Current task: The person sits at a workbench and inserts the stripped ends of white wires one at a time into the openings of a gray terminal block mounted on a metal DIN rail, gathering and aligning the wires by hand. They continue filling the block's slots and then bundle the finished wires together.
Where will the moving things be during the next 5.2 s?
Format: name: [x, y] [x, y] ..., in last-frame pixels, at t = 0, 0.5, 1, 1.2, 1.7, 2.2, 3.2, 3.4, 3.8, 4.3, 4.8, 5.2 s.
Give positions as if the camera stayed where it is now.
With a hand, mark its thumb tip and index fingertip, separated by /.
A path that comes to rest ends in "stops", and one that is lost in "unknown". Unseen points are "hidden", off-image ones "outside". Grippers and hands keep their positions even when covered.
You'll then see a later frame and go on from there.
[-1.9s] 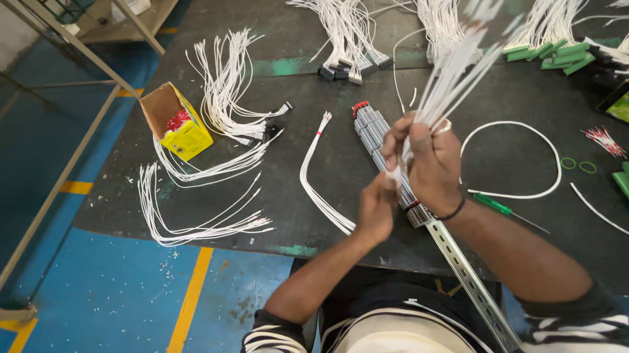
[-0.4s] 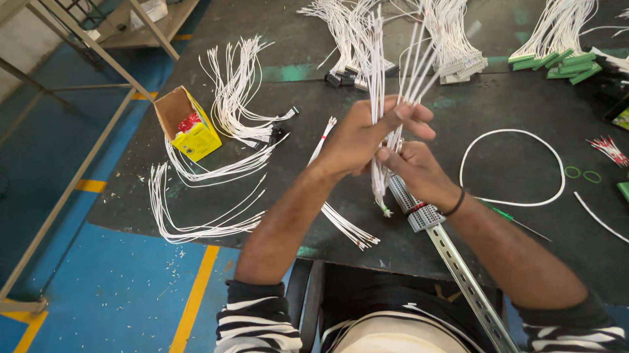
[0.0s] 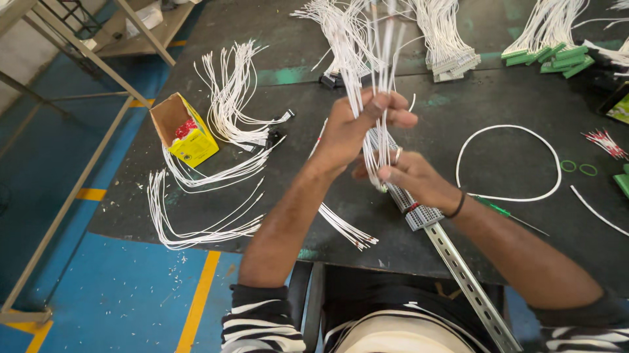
white wire bundle with green band: [376, 113] [373, 118] [387, 168] [395, 193] [393, 197] [388, 192] [380, 192] [369, 189] [381, 197] [374, 190] [380, 186] [393, 188]
green rubber band: [568, 166] [568, 166] [568, 166] [571, 166] [575, 165] [528, 149] [418, 181] [398, 187] [399, 187] [401, 188] [407, 181] [409, 187]
left hand: [385, 96]/[401, 105] [356, 104]/[383, 112] [403, 170]/[401, 169] [417, 189]/[412, 189] [412, 194]/[412, 198] [408, 187]/[412, 188] [394, 188]/[390, 188] [386, 184]/[381, 187] [396, 194]/[392, 192] [390, 189]/[389, 187] [390, 188]/[390, 178] [395, 188]/[401, 186]
right hand: [378, 169]/[361, 171] [365, 173]/[356, 187] [427, 174]/[424, 151] [506, 149]/[505, 141] [561, 157]/[560, 146] [530, 142]/[529, 146] [414, 202]/[411, 202] [411, 210]/[413, 212] [424, 175]/[420, 166] [411, 206]/[397, 206] [396, 196]/[392, 177] [397, 197]/[392, 167]

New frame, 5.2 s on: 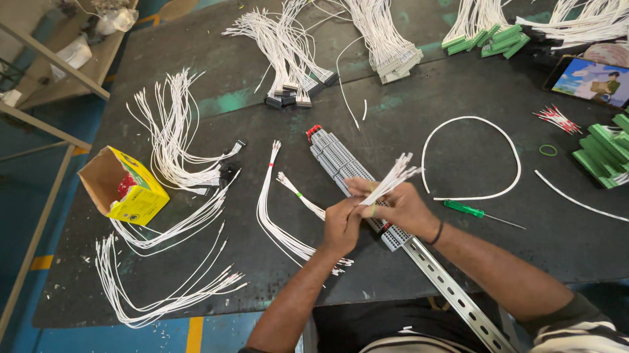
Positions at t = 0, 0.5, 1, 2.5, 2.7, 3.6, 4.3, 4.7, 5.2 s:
white wire bundle with green band: [359, 206] [337, 238] [336, 217] [326, 197] [320, 198] [329, 238] [330, 209] [334, 211] [329, 216]
green rubber band: [371, 209] [360, 231] [357, 201] [348, 212] [345, 217] [349, 239] [346, 238] [376, 203] [360, 211]
left hand: [361, 205]/[367, 201] [377, 234]/[369, 225] [360, 199]/[360, 196] [334, 186]/[340, 193] [325, 183]/[334, 190] [376, 228]/[375, 211] [338, 204]/[343, 196] [345, 206]/[347, 195] [338, 210]/[334, 196]
right hand: [364, 216]/[354, 183] [361, 245]/[354, 233] [371, 216]/[373, 203] [359, 239]/[364, 231] [380, 244]/[364, 245] [362, 261]/[347, 242] [364, 247]/[362, 251] [369, 206]/[356, 187] [351, 220]/[346, 195]

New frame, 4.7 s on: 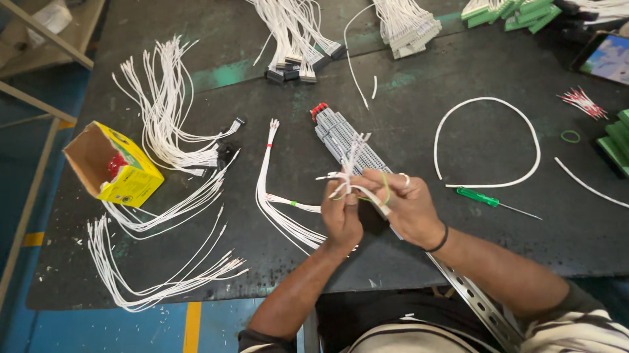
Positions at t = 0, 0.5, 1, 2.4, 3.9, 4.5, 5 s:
white wire bundle with green band: [339, 196] [333, 201] [365, 197] [375, 191] [351, 180] [371, 196] [372, 198]
green rubber band: [384, 188] [367, 196] [370, 205] [414, 144] [361, 177] hidden hidden
left hand: [351, 191]/[353, 180] [343, 195]/[339, 180] [369, 210]/[362, 183] [366, 190]/[355, 183] [349, 174]/[345, 174] [382, 194]/[379, 186] [386, 196]/[384, 186]
right hand: [377, 191]/[364, 171] [358, 206]/[353, 179] [366, 199]/[365, 186] [409, 137]/[403, 134] [381, 162]/[376, 163] [474, 110]/[446, 143] [444, 115]/[418, 123]

